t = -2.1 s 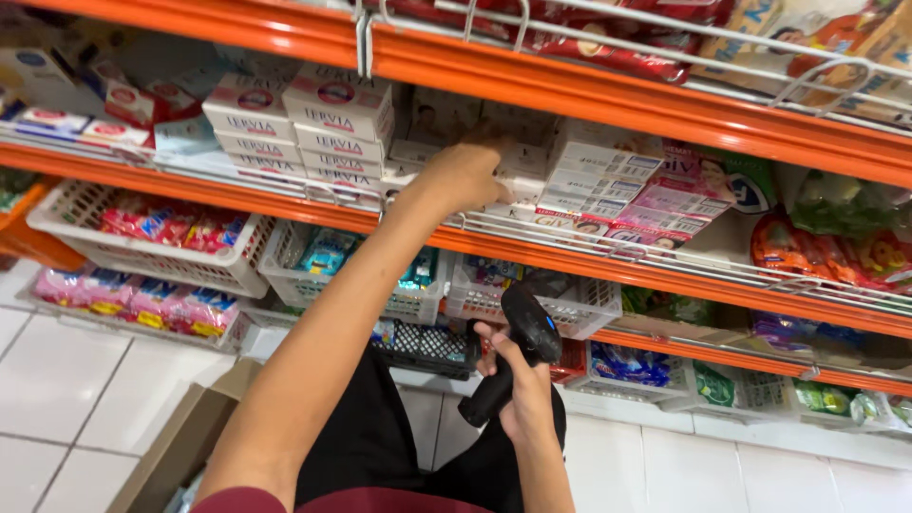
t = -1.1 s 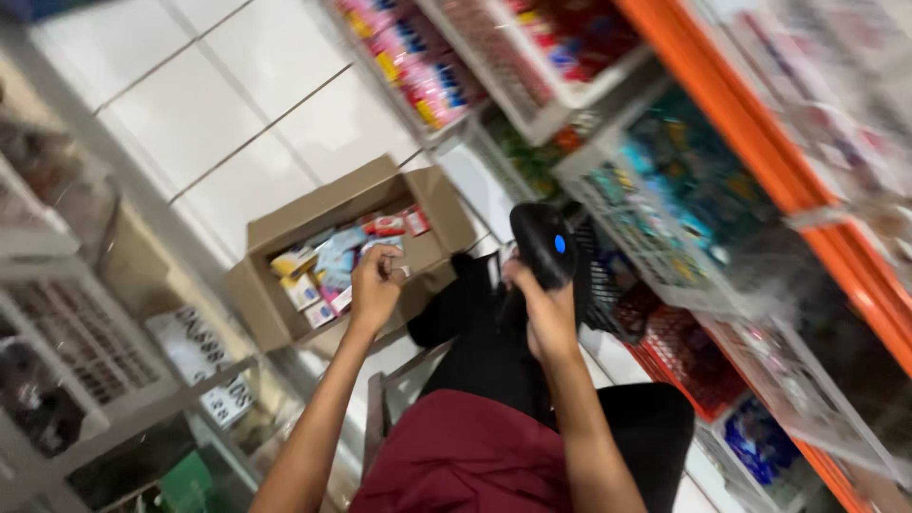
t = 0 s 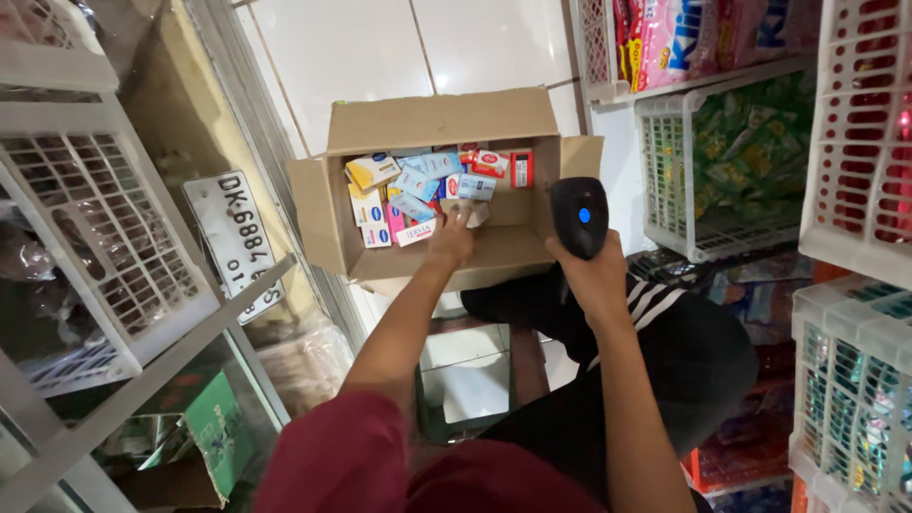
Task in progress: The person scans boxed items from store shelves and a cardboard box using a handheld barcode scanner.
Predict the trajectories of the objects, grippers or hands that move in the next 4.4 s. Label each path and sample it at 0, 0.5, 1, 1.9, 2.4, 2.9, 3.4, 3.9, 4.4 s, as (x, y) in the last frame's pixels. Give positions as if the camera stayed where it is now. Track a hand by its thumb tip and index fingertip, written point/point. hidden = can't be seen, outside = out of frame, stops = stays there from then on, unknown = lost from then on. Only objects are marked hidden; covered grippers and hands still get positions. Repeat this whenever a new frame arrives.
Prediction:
black barcode scanner: (579, 222) (636, 242) (829, 420) outside outside outside outside outside (720, 296)
white and pink Lervia soap box: (467, 212) (557, 235) (653, 349) (833, 510) hidden hidden hidden hidden hidden
left hand: (472, 247)/(468, 231) (546, 317)/(560, 294) (640, 411)/(656, 337) outside unknown
right hand: (552, 242)/(580, 234) (596, 236)/(588, 225) (746, 417)/(774, 379) outside outside outside outside outside (668, 326)/(685, 289)

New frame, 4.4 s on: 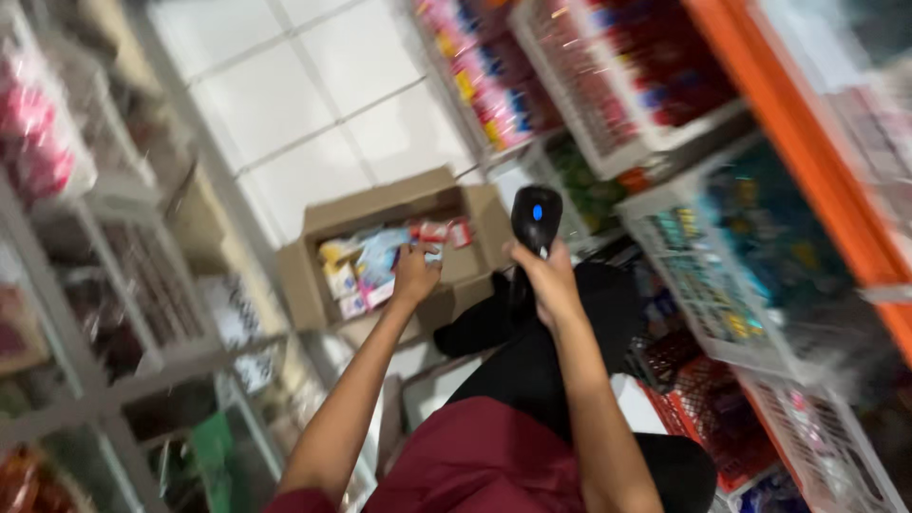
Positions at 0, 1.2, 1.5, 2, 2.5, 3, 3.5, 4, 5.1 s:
black barcode scanner: (534, 225) (481, 252) (487, 240) (565, 311) (580, 375) (679, 372) (809, 429) (764, 375) (773, 256)
white and pink Lervia soap box: (379, 294) (415, 266) (441, 257) (485, 275) (562, 299) (658, 385) (881, 440) hidden outside
left hand: (439, 264)/(433, 251) (407, 281)/(406, 266) (430, 262)/(444, 250) (441, 240)/(511, 240) (506, 252)/(576, 242) (612, 394)/(676, 316) (777, 425)/(817, 328) outside outside
right hand: (511, 250)/(519, 231) (469, 269)/(477, 257) (468, 254)/(469, 251) (535, 332)/(539, 319) (564, 376)/(552, 375) (626, 364)/(649, 347) (753, 403)/(799, 381) (706, 357)/(749, 343) (708, 249)/(734, 239)

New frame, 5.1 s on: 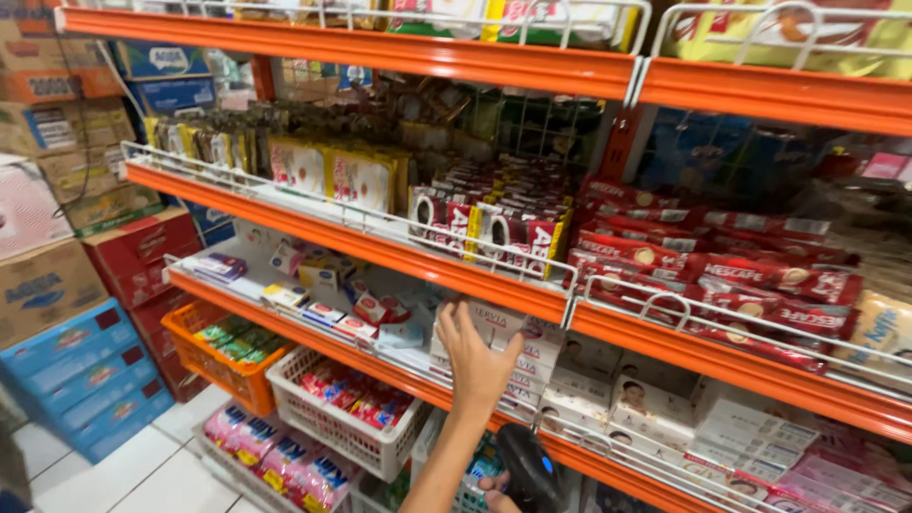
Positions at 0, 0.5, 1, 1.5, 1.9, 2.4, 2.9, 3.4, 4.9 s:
black barcode scanner: (529, 467) (544, 440) (545, 417) (501, 370) (391, 420) outside outside outside outside
left hand: (520, 334)/(463, 298) (514, 329)/(451, 294) (504, 328)/(446, 296) (446, 354)/(415, 327) (299, 484)/(271, 467) outside outside outside outside
right hand: (492, 483)/(504, 468) (508, 461)/(520, 445) (511, 436)/(519, 419) (476, 395)/(475, 390) (380, 448)/(388, 425) outside outside outside outside

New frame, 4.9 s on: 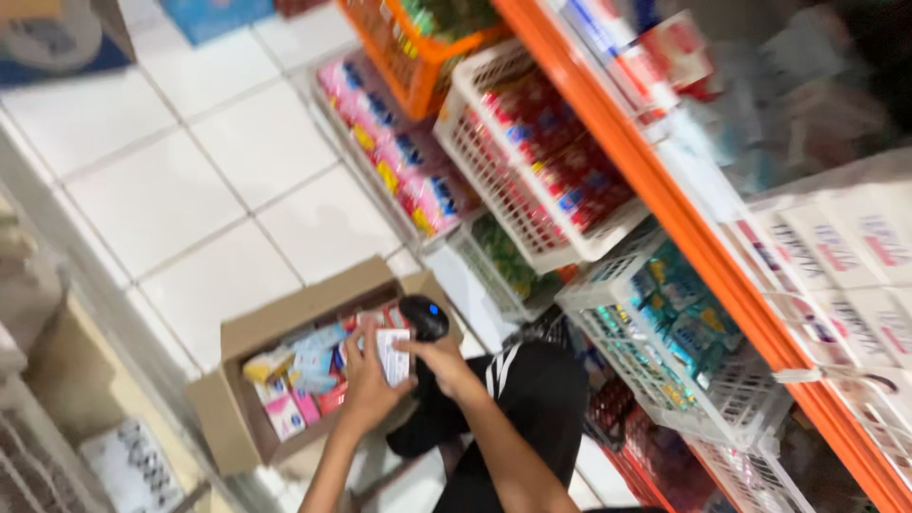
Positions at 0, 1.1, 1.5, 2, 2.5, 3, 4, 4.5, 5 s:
black barcode scanner: (423, 319) (440, 316) (435, 316) (432, 312) (426, 318) (407, 344) (541, 366) (589, 352) (651, 341)
yellow and white soap box: (390, 356) (343, 396) (387, 371) (377, 366) stops
light blue soap box: (316, 382) (316, 382) (316, 382) (322, 383) (322, 387) (357, 357) (486, 396) (568, 381) (769, 53)
left hand: (411, 380)/(368, 322) (349, 397)/(335, 385) (393, 379)/(382, 363) (345, 387)/(334, 381) (323, 403)/(318, 387) (361, 381)/(345, 353) (407, 340)/(398, 308) (547, 391)/(565, 323) (755, 75)/outside
right hand: (396, 346)/(399, 331) (419, 331)/(424, 327) (415, 331)/(422, 327) (413, 326)/(418, 325) (410, 335)/(412, 334) (399, 368)/(406, 368) (491, 394)/(506, 365) (531, 362)/(560, 340) (600, 338)/(610, 330)

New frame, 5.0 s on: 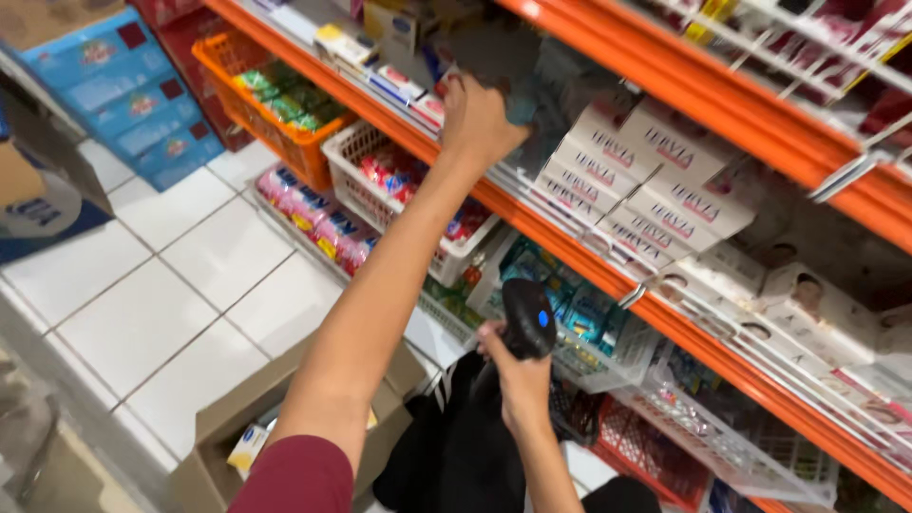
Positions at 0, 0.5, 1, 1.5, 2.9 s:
black barcode scanner: (526, 322) (520, 328) (513, 329) (448, 339) (373, 395)
light blue soap box: (516, 108) (534, 150) (540, 168) hidden hidden
left hand: (533, 121)/(503, 78) (535, 147)/(523, 118) (535, 155)/(516, 146) (466, 194)/(457, 176) (310, 468)/(298, 462)
right hand: (486, 328)/(494, 322) (480, 339)/(486, 335) (476, 342)/(482, 337) (425, 359)/(424, 356) (367, 418)/(374, 403)

